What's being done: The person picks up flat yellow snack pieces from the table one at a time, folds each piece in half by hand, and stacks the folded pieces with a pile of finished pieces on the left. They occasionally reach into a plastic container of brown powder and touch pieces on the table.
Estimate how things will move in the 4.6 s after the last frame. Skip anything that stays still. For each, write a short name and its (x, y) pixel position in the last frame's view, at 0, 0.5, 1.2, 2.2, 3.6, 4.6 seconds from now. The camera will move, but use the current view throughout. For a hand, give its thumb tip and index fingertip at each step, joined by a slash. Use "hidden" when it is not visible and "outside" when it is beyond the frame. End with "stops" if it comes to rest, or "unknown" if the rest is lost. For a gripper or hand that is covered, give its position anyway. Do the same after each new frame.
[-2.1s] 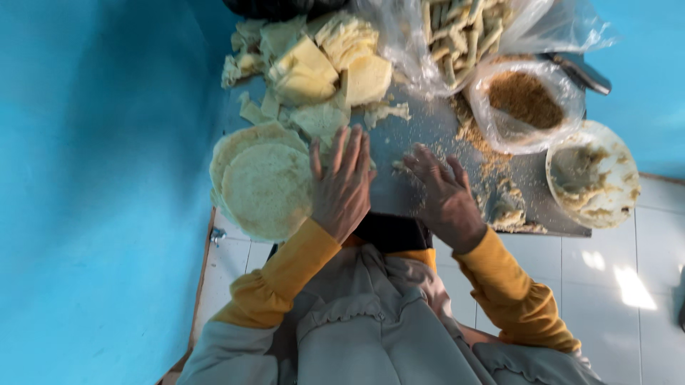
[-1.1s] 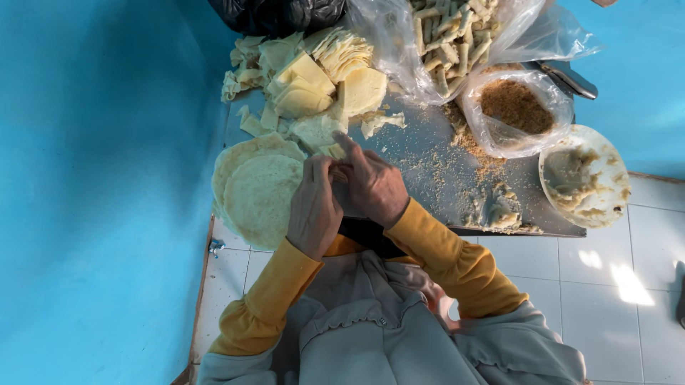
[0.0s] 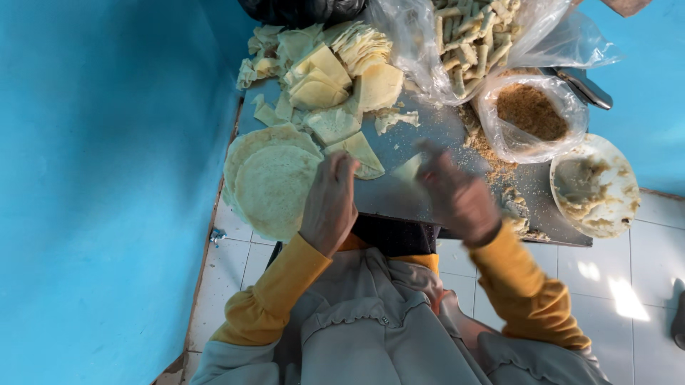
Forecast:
pale yellow pastry wrapper piece: (407, 171) (408, 196) (398, 203) (393, 201) (403, 207) (405, 202)
left hand: (344, 189)/(355, 165) (390, 214)/(388, 204) (373, 212)/(378, 207) (369, 225)/(384, 211) (381, 233)/(395, 216) (373, 226)/(393, 212)
right hand: (418, 172)/(419, 149) (424, 206)/(426, 174) (411, 199)/(415, 166) (404, 201)/(411, 165) (421, 207)/(402, 179) (439, 210)/(421, 203)

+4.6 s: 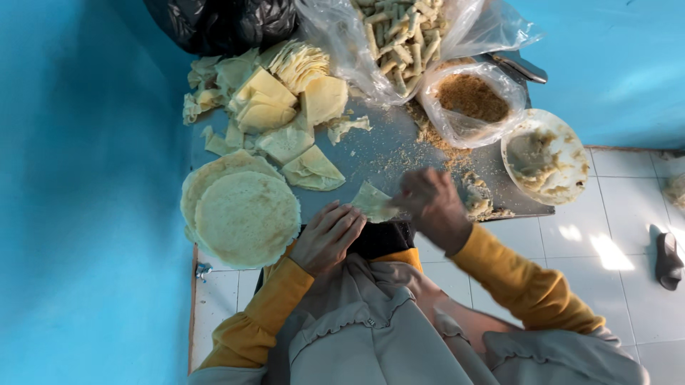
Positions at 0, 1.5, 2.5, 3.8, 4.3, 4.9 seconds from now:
left hand: (347, 232)/(363, 216) (359, 212)/(343, 208) (361, 210)/(357, 208) (363, 215)/(366, 206) (365, 215)/(367, 206) (362, 206)/(362, 201)
right hand: (406, 206)/(387, 202) (427, 145)/(436, 122) (400, 200)/(399, 185) (399, 202)/(388, 180) (384, 199)/(372, 172) (378, 206)/(372, 167)

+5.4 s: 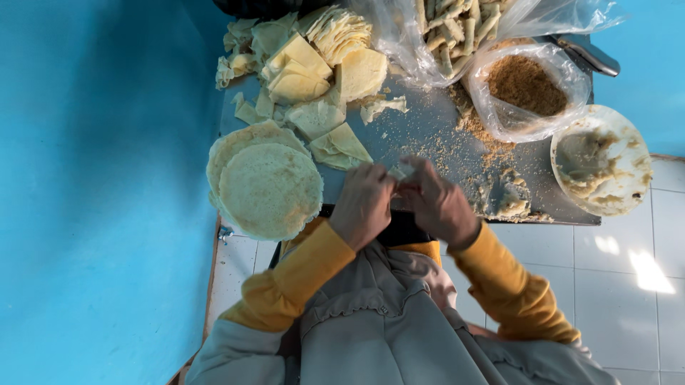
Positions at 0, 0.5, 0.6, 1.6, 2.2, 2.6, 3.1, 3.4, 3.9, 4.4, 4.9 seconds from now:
pale yellow pastry wrapper piece: (399, 180) (395, 183) (397, 179) (400, 175) (396, 177) (386, 170) hidden hidden hidden hidden hidden
pale yellow pastry wrapper piece: hidden hidden hidden hidden hidden hidden hidden (351, 143) (381, 126) (387, 158) (381, 165)
left hand: (385, 196)/(390, 186) (385, 202)/(388, 191) (387, 193)/(386, 186) (386, 193)/(386, 187) (390, 209)/(376, 189) (385, 192)/(374, 150) (343, 175)/(342, 134) (339, 177)/(338, 137) (366, 156)/(347, 124) (386, 150)/(385, 143) (377, 161)/(377, 164)
right hand: (411, 185)/(405, 154) (404, 202)/(406, 176) (406, 190)/(406, 158) (407, 187)/(407, 159) (407, 205)/(406, 171) (428, 193)/(404, 152) (411, 134)/(420, 96) (365, 141)/(364, 92) (388, 128)/(386, 95) (399, 156)/(412, 114) (388, 178)/(399, 132)

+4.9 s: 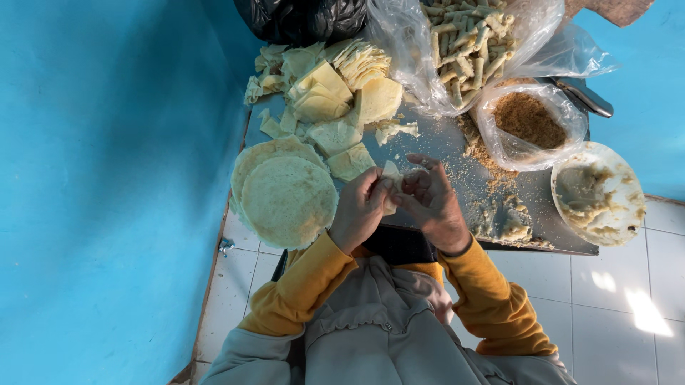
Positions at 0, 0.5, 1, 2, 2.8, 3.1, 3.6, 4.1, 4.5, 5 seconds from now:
pale yellow pastry wrapper piece: (391, 186) (395, 186) (399, 190) (403, 198) (402, 205) (416, 176) (409, 201) (406, 200) (407, 205) (407, 206)
left hand: (387, 183)/(387, 185) (407, 200)/(394, 194) (398, 197)/(401, 195) (400, 191)/(402, 194) (399, 189)/(397, 189) (402, 190)/(404, 184) (388, 222)/(394, 212) (395, 230)/(401, 215) (391, 237)/(411, 217) (392, 241)/(411, 221)
right hand: (397, 199)/(410, 156) (410, 199)/(417, 159) (405, 210)/(415, 167) (416, 213)/(410, 177) (413, 213)/(416, 174) (435, 187)/(436, 166) (430, 210)/(424, 182) (420, 201)/(421, 168) (507, 244)/(493, 214) (510, 268)/(488, 246)

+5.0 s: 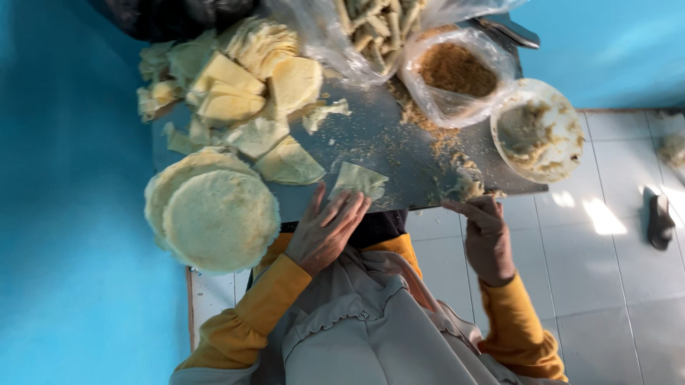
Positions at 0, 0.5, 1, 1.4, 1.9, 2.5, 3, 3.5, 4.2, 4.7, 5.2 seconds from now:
left hand: (351, 223)/(365, 198) (359, 219)/(372, 193) (356, 220)/(368, 195) (349, 223)/(364, 201) (344, 221)/(360, 204) (351, 196)/(327, 189) (349, 195)/(337, 196) (358, 199)/(356, 187) (354, 193)/(354, 184) (353, 195)/(354, 180) (350, 189)/(354, 180)
right hand: (470, 219)/(446, 204) (366, 191)/(352, 160) (382, 172)/(361, 154) (470, 99)/(438, 98) (419, 57)/(418, 47) (360, 181)/(364, 169) (380, 176)/(381, 162) (393, 172)/(378, 152) (372, 186)/(360, 156) (373, 187)/(362, 165) (374, 180)/(376, 143)

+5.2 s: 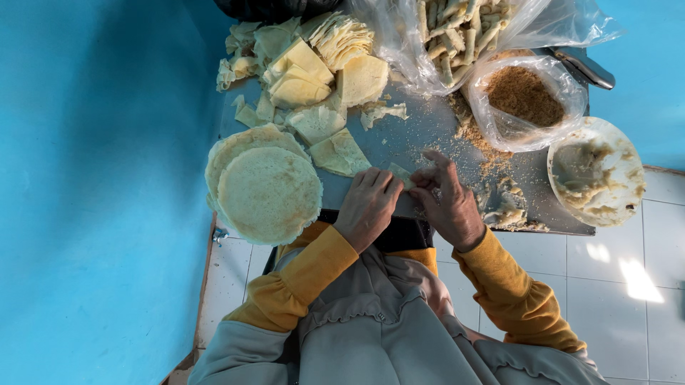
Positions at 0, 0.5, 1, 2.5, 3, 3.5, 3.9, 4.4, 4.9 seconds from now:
pale yellow pastry wrapper piece: (401, 179) (402, 177) (398, 181) (385, 164) hidden hidden hidden hidden hidden
torn pastry wrapper scrap: hidden hidden hidden hidden hidden (345, 146) (373, 129) (413, 104) (413, 104)
pale yellow pastry wrapper piece: hidden hidden hidden hidden hidden hidden (347, 151) (339, 147) (398, 169)
left hand: (391, 193)/(397, 185) (389, 179)/(390, 176) (385, 184)/(388, 178) (359, 181)/(348, 157) (346, 191)/(344, 164) (342, 194)/(341, 166) (345, 196)/(344, 165) (346, 198)/(344, 166) (359, 190)/(355, 169)
right hand: (417, 189)/(427, 153) (406, 181)/(405, 137) (409, 175)/(404, 137) (425, 183)/(399, 136) (417, 111)/(430, 78) (359, 147)/(356, 119) (423, 68)/(408, 38) (356, 149)/(347, 119) (421, 160)/(432, 124)

